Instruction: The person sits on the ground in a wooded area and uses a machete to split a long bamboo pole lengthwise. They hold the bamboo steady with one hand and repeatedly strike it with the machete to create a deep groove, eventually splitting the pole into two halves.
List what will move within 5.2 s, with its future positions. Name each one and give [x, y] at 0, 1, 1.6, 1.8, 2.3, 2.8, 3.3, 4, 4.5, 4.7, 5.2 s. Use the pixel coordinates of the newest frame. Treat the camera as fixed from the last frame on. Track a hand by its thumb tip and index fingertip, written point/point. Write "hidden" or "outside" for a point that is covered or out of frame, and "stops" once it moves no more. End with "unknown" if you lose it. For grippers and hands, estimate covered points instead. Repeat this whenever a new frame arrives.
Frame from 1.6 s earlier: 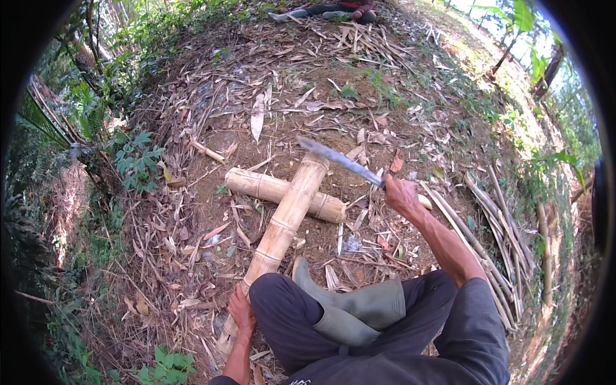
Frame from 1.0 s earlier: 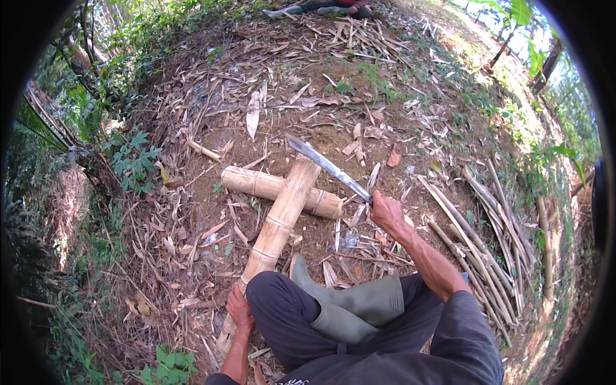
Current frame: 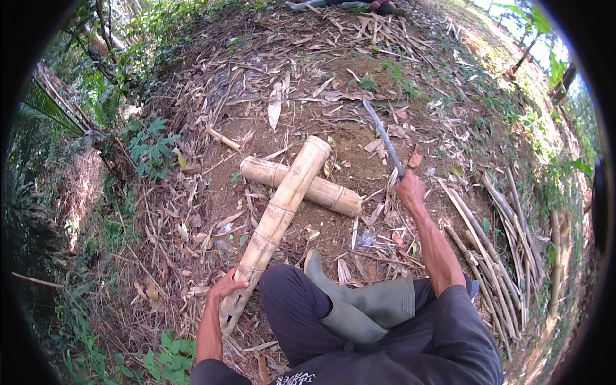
machete: [389, 146] [334, 195] [324, 218] [321, 214] [338, 182] [333, 193] [328, 202] [331, 203] [338, 193] [339, 202] [350, 186]
long bamboo pole: [272, 226] [277, 231] [275, 229] [273, 228] [275, 226] [277, 225] [274, 236] [275, 235] [289, 234] stops
left hand: [250, 286]/[245, 268] [263, 283]/[242, 263] [260, 284]/[245, 262] [261, 281]/[246, 259] [260, 284]/[244, 261] [261, 283]/[243, 257] [258, 284]/[240, 256] [256, 283]/[242, 255] [266, 279]/[257, 262] [273, 280]/[261, 265] [268, 299]/[252, 277]
right hand: [403, 180]/[405, 181] [371, 218]/[373, 214] [368, 225]/[368, 222] [364, 226]/[365, 222] [370, 207]/[372, 204] [371, 211]/[372, 206] [369, 218]/[370, 213] [375, 216]/[376, 213] [376, 212]/[378, 212] [378, 214]/[379, 214] [383, 209]/[385, 209]

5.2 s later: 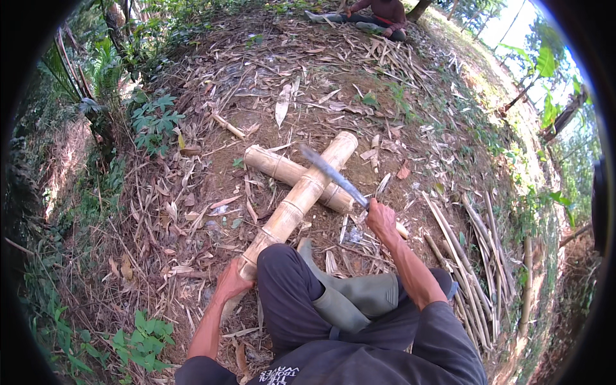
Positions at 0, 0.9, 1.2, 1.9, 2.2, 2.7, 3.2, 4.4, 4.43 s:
machete: [345, 185] [327, 211] [332, 210] [338, 202] [355, 191] [355, 193] [332, 210] [354, 197] [346, 201]
long bamboo pole: [284, 219] [278, 220] [276, 221] [277, 218] [289, 223] [294, 220] [299, 220] stops
left hand: [255, 283]/[241, 260] [239, 275]/[227, 245] [238, 276]/[225, 244] [241, 276]/[227, 232] [253, 285]/[240, 238] [259, 296]/[235, 254] [258, 296]/[236, 251] stops
right hand: [372, 209]/[374, 210] [364, 227]/[365, 223] [366, 231]/[368, 229] [375, 224]/[375, 221] [385, 218]/[386, 215] [382, 221]/[382, 217] [368, 230]/[367, 226] [376, 228]/[377, 223] [375, 228]/[376, 224]

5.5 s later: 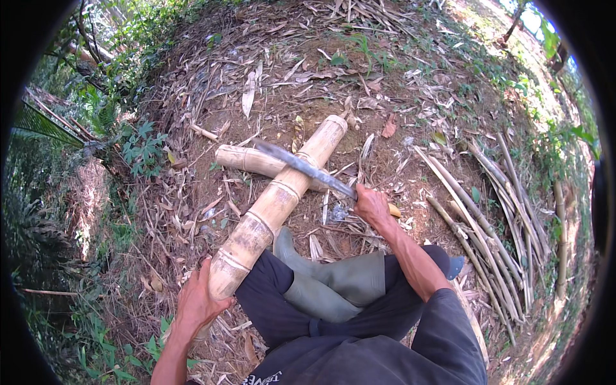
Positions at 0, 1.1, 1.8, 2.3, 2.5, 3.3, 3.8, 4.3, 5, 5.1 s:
machete: [321, 176] [338, 163] [332, 170] [329, 174] [318, 184] [339, 165] [328, 184] [339, 168] [332, 176] [322, 186]
long bamboo pole: [265, 215] [263, 218] [261, 218] [264, 222] [263, 221] [267, 225] [266, 225] [265, 226] stops
left hand: [232, 304]/[205, 259] [222, 302]/[205, 257] [219, 299]/[200, 262] [223, 304]/[201, 261] [221, 303]/[200, 259] [226, 307]/[203, 262] [225, 306]/[203, 263] [223, 305]/[202, 259] [217, 300]/[202, 255] [216, 300]/[202, 256]

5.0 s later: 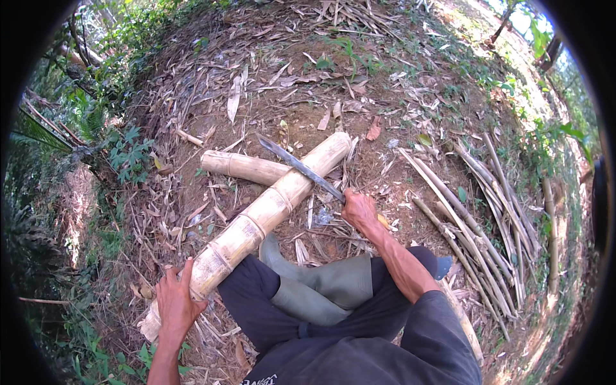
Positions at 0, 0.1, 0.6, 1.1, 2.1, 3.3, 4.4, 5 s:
machete: [316, 178] [306, 188] [326, 166] [307, 191] [311, 184] [334, 163] [304, 180] [296, 188]
long bamboo pole: [245, 230] [246, 231] [250, 229] [256, 229] [260, 228] [251, 218] [238, 225] [238, 231]
left hand: [204, 306]/[187, 261] [203, 306]/[188, 262] [207, 306]/[188, 262] [216, 310]/[193, 262] [222, 314]/[197, 270] [205, 299]/[189, 254] [195, 281]/[200, 265] [204, 278]/[207, 260]
right hand: [349, 206]/[350, 200] [347, 207]/[349, 202] [353, 197]/[354, 191] [352, 208]/[352, 203] [352, 205]/[351, 199] [356, 198]/[355, 194] [337, 210]/[338, 206] [330, 222]/[331, 216]

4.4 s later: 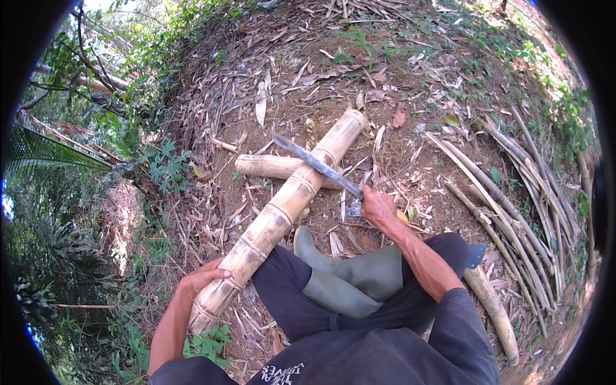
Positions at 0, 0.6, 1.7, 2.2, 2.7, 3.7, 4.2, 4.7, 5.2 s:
machete: [333, 174] [325, 183] [346, 165] [315, 208] [332, 185] [327, 201] [348, 178] [335, 193] [344, 176]
long bamboo pole: [270, 221] [271, 227] [275, 230] [273, 231] [274, 230] [280, 235] [283, 231] stops
left hand: [230, 274]/[237, 260] [238, 271]/[244, 256] [250, 277]/[245, 250] [251, 281]/[239, 249] [245, 295]/[232, 258] [228, 325]/[216, 300] [228, 322]/[220, 298] [222, 317]/[218, 296] [217, 309]/[220, 293]
right hand: [368, 200]/[368, 197] [361, 213]/[362, 207] [371, 205]/[373, 197] [361, 222]/[361, 214] [371, 211]/[372, 205] [370, 216]/[371, 209] [377, 211]/[378, 202] [376, 216]/[377, 209] [371, 216]/[374, 209]

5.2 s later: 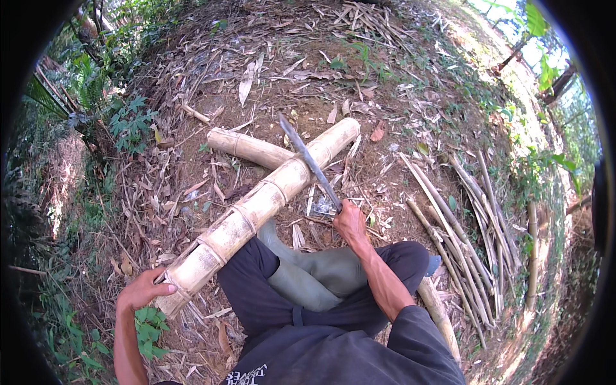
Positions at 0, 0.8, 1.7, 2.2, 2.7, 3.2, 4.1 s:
machete: [319, 173] [313, 182] [297, 193] [317, 176] [306, 189] [330, 169] [316, 185]
left hand: [176, 292]/[174, 274] [172, 285]/[175, 271] [182, 301]/[167, 260] [181, 294]/[167, 256] [181, 293]/[164, 252] stops
right hand: [337, 216]/[340, 210] [338, 218]/[342, 210] [340, 214]/[342, 208] [344, 211]/[347, 205] [345, 216]/[347, 208] [351, 209]/[354, 204] [354, 214]/[355, 207]

